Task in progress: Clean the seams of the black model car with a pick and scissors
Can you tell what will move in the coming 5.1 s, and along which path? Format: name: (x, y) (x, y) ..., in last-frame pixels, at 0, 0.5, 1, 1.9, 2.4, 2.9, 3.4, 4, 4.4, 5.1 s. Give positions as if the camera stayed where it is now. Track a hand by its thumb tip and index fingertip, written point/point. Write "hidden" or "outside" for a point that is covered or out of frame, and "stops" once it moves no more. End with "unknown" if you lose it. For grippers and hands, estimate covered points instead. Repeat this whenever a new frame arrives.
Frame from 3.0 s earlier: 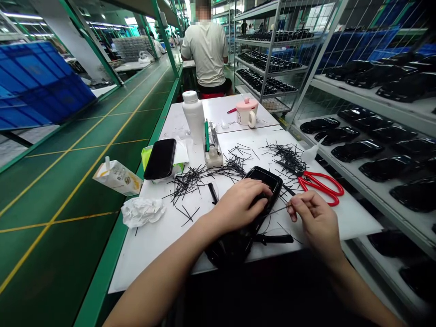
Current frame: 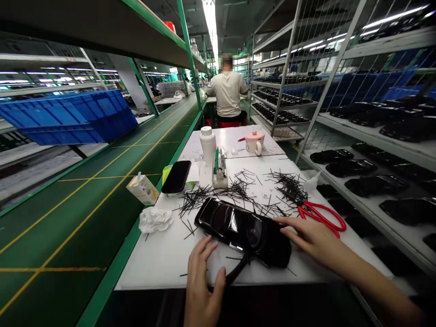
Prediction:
black pointed pick tool: (304, 222) (316, 212) (259, 257) (253, 220) (261, 221) (297, 220) (309, 223) (311, 235) stops
thin black trim strip: hidden hidden hidden hidden hidden (237, 236) (235, 244) (217, 244) (217, 251) (253, 236)
left hand: (220, 265)/(217, 248) (216, 242)/(211, 224) (211, 241)/(208, 225) (214, 242)/(213, 227) (224, 243)/(225, 225) (230, 239)/(236, 231) (229, 246)/(235, 248) (221, 246)/(209, 252) (217, 252)/(209, 260) (249, 239)/(239, 251)
right hand: (283, 228)/(277, 221) (299, 229)/(300, 222) (252, 255)/(242, 249) (243, 227)/(239, 229) (251, 231)/(249, 231) (285, 226)/(284, 225) (311, 229)/(313, 230) (276, 192)/(274, 195) (262, 192)/(264, 194) (253, 233)/(259, 239)

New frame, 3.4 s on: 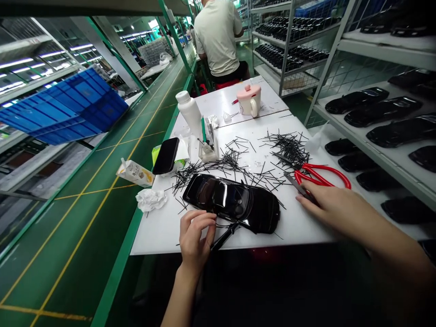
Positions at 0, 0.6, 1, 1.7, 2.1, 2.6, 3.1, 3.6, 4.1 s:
black pointed pick tool: (301, 189) (301, 201) stops
thin black trim strip: (217, 219) (192, 223) (194, 229) (221, 216) (222, 218) (223, 217) (222, 215) (221, 221) (205, 215)
left hand: (211, 221)/(215, 223) (198, 224)/(182, 232) (194, 229)/(184, 238) (218, 219)/(206, 232) (220, 220)/(202, 243) (221, 220)/(201, 246) (220, 219)/(199, 244) (220, 225)/(202, 248) (206, 220)/(192, 236)
right hand: (301, 196)/(304, 196) (265, 161)/(263, 164) (250, 162)/(253, 163) (219, 215)/(230, 217) (219, 218)/(230, 220) (220, 223)/(233, 219) (229, 217)/(229, 221) (227, 221)/(227, 228) (229, 225)/(228, 232)

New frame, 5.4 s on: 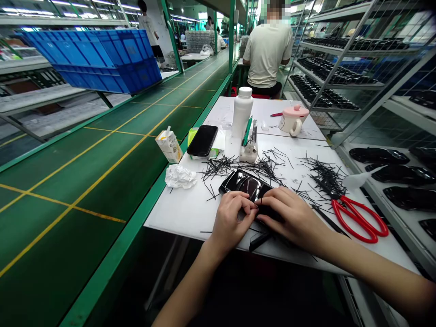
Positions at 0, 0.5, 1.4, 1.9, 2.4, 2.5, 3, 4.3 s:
black model car: (262, 200) (259, 200) (261, 198) (262, 199) (262, 199) (263, 200) (266, 206) (274, 207)
red-handled scissors: (347, 210) (347, 210) (347, 210) (347, 210) (347, 210) (347, 210) hidden (329, 228)
thin black trim strip: (258, 207) (256, 214) (257, 217) (259, 217) (259, 217) (258, 216) (269, 218) (268, 203)
left hand: (254, 209)/(249, 216) (253, 208)/(250, 212) (255, 210)/(250, 209) (253, 209)/(249, 206) (252, 209)/(251, 210) (253, 211)/(255, 215) (266, 219)/(267, 221) (264, 205)/(250, 214)
right hand: (263, 213)/(260, 209) (268, 219)/(264, 219) (271, 225)/(262, 225) (275, 224)/(268, 225) (272, 222)/(273, 228) (273, 223)/(271, 228) (279, 215)/(272, 223) (335, 245)/(338, 220)

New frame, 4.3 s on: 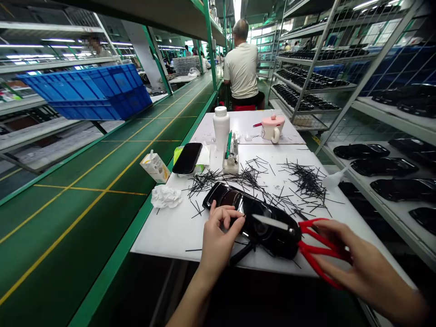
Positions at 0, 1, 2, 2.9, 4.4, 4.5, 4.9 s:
black model car: (252, 220) (250, 218) (250, 218) (241, 214) stops
red-handled scissors: (307, 234) (292, 238) (330, 212) (328, 216) stops
small white glue bottle: (333, 180) (333, 180) (333, 180) (283, 249) (252, 245) stops
thin black trim strip: (245, 216) (246, 218) (235, 213) (227, 218) stops
left hand: (242, 219)/(229, 229) (243, 219)/(226, 230) (231, 216)/(221, 230) (224, 221)/(216, 236) stops
right hand: (315, 252)/(315, 225) (300, 257)/(299, 237) (337, 221)/(338, 212) (268, 242)/(264, 243) (243, 235)/(240, 238) stops

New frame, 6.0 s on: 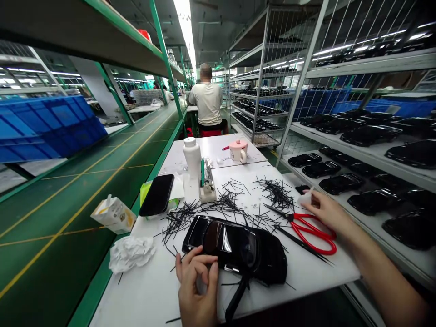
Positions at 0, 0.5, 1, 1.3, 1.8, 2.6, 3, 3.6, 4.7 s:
black pointed pick tool: (302, 244) (290, 234) (304, 227) (299, 244) (274, 248) (272, 265) (274, 276) (272, 276) (259, 274)
thin black trim strip: (217, 260) (224, 260) (230, 259) (234, 258) (237, 260) hidden hidden hidden hidden
right hand: (303, 201)/(305, 195) (294, 236)/(286, 234) (296, 235)/(295, 236) (274, 251)/(275, 244) (249, 257)/(252, 257) (250, 273)/(254, 277) (249, 274)/(253, 280) (247, 273)/(251, 280) (239, 270)/(249, 280)

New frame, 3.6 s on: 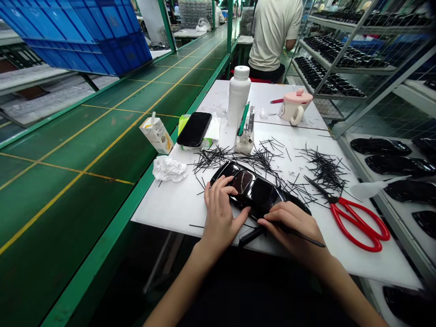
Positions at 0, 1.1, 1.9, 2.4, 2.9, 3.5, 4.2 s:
black model car: (260, 196) (257, 194) (255, 194) (255, 193) (254, 193) stops
black pointed pick tool: (294, 233) (286, 228) (301, 234) (290, 223) (307, 230) (306, 235) (295, 223)
right hand: (264, 220)/(267, 226) (256, 214)/(264, 226) (261, 220)/(264, 227) (254, 213)/(264, 223) (263, 218)/(266, 226) (261, 221)/(263, 225) (254, 215)/(261, 224)

